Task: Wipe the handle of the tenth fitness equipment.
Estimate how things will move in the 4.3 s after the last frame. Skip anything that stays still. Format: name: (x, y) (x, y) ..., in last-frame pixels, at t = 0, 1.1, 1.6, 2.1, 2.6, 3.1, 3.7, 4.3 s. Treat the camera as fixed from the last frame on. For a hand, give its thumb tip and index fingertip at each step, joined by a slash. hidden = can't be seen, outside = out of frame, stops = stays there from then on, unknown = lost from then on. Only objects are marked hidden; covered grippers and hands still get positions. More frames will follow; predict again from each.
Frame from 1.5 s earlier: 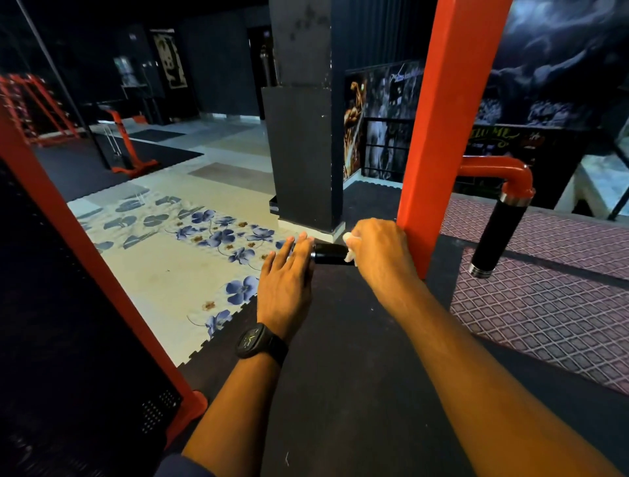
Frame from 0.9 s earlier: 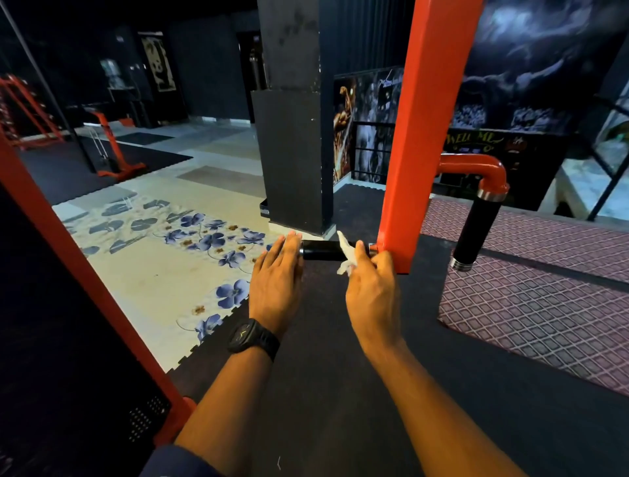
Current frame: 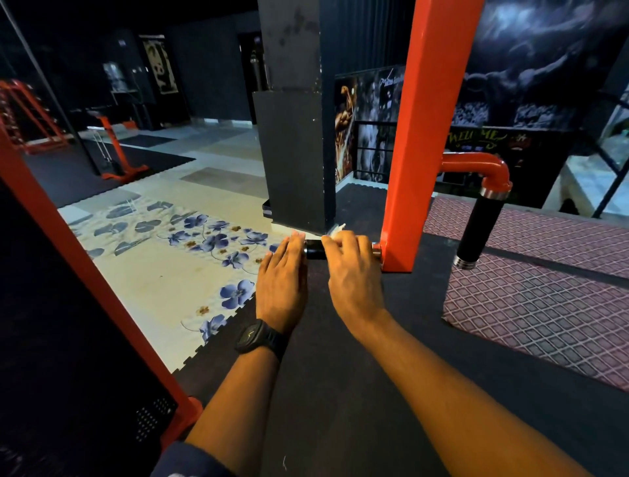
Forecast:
crumpled white wipe: (336, 231) (355, 238) (342, 249) (319, 250) (317, 236) (364, 234) (363, 263) (306, 233)
right hand: (341, 258)/(331, 241) (354, 251)/(351, 246) (335, 262)/(344, 262) (324, 262)/(324, 254) (323, 252)/(318, 237) (364, 258)/(362, 251) (340, 265)/(352, 265) (313, 248)/(312, 235)

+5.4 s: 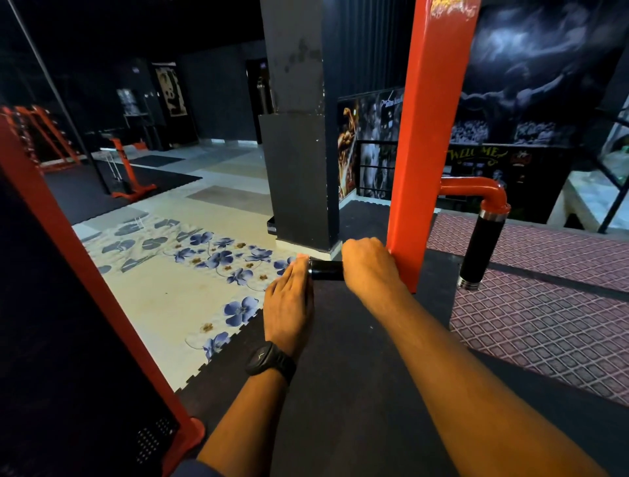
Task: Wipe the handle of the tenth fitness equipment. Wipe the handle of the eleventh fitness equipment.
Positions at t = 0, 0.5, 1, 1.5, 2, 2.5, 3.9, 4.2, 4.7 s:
crumpled white wipe: hidden (351, 264) (333, 277) (475, 262) outside hidden hidden hidden hidden
left hand: (304, 285)/(301, 259) (306, 281)/(301, 260) (313, 269)/(315, 261) (482, 283)/(472, 272) outside unknown
right hand: (356, 261)/(351, 254) (357, 279)/(354, 266) (335, 286)/(338, 274) (499, 277)/(484, 271) outside unknown

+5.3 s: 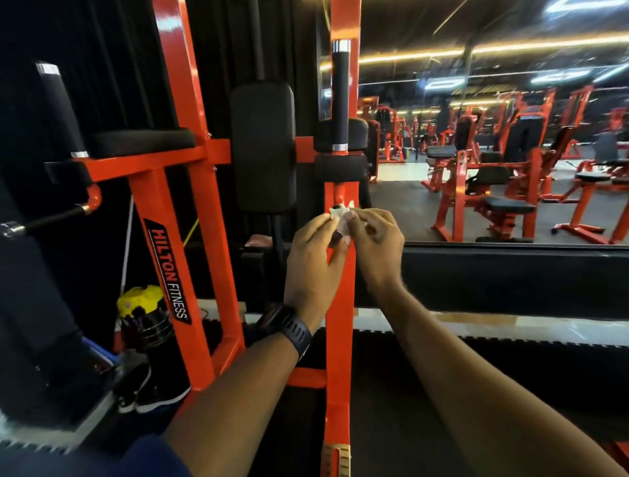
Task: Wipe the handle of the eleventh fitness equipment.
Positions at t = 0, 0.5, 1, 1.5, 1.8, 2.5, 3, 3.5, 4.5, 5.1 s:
crumpled white wipe: (342, 218) (342, 212) (328, 214) (331, 211) (344, 213) (347, 235) (332, 218) (337, 210) (324, 218) (345, 212)
left hand: (345, 236)/(335, 213) (341, 236)/(327, 220) (341, 239)/(325, 223) stops
right hand: (351, 213)/(347, 209) (350, 217)/(342, 209) (339, 235)/(331, 216) (343, 226)/(327, 212) (349, 226)/(345, 209) (337, 242)/(336, 240) (346, 233)/(334, 215) (350, 208)/(335, 207) (337, 217)/(327, 224) (348, 219)/(344, 207)

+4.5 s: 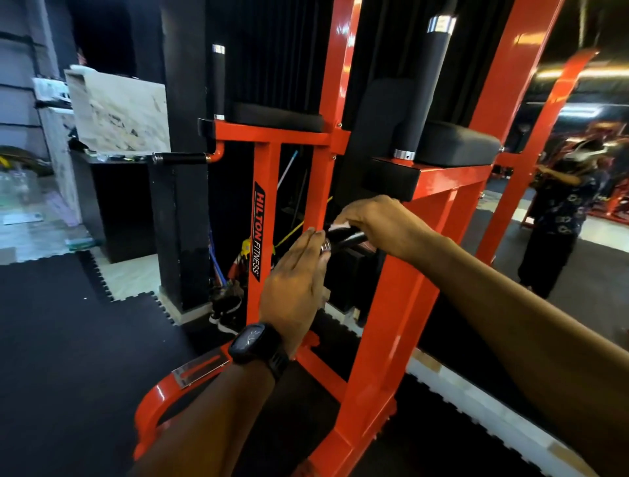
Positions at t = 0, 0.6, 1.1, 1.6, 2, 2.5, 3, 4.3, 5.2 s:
crumpled white wipe: (339, 226) (373, 231) (359, 253) (356, 248) (328, 237) (333, 233) (335, 226) (362, 229) (345, 256)
right hand: (355, 231)/(339, 233) (373, 240)/(375, 224) (342, 252)/(344, 246) (345, 254)/(351, 244) (338, 253)/(325, 237) (356, 243)/(326, 229) (342, 224)/(331, 229) (364, 251)/(367, 230) (332, 261)/(331, 258)

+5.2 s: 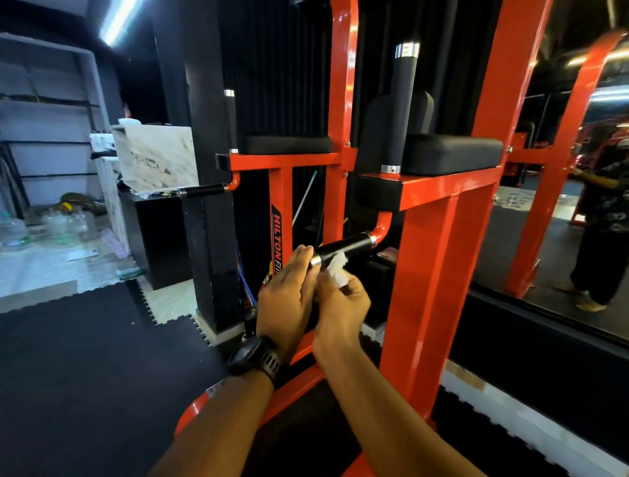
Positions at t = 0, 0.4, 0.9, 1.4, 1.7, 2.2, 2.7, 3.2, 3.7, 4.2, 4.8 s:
crumpled white wipe: (337, 269) (318, 245) (338, 241) (369, 202) (394, 169) (390, 141) (397, 126) (393, 123) (385, 116) (392, 71) (377, 125)
left hand: (313, 269)/(307, 245) (316, 268)/(308, 245) (316, 269)/(310, 249) (334, 240)/(328, 212) (361, 211)/(352, 181) (390, 188)/(361, 150) (405, 188)/(378, 146) (405, 185)/(378, 141) (406, 188)/(374, 141) stops
right hand: (324, 273)/(324, 271) (334, 248)/(323, 239) (356, 247)/(338, 243) (382, 203)/(376, 194) (404, 182)/(397, 164) (398, 149)/(392, 140) (398, 135)/(399, 130) (404, 128)/(402, 123) (403, 121)/(393, 121) (402, 81)/(395, 81) (388, 134)/(381, 125)

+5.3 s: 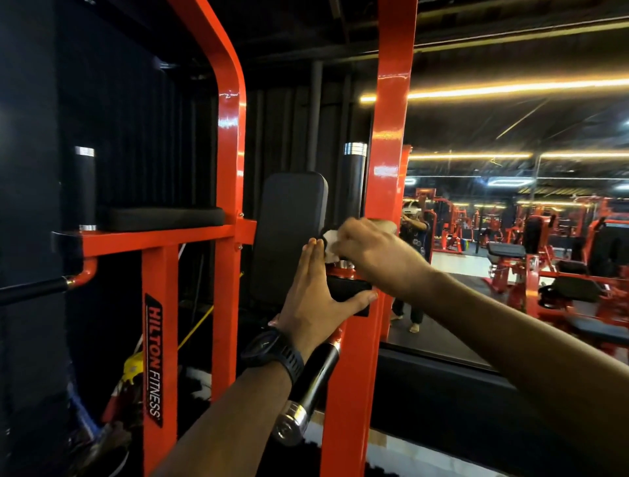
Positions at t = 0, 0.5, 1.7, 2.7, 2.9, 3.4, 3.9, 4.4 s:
crumpled white wipe: (330, 245) (356, 244) (330, 198) (326, 234) (329, 249) (359, 231) (368, 192) (371, 170)
right hand: (347, 257)/(337, 247) (358, 249)/(361, 248) (344, 209)/(338, 203) (329, 252)/(322, 245) (343, 263)/(333, 257) (357, 234)/(359, 234) (369, 207)/(361, 202) (367, 188)/(365, 177)

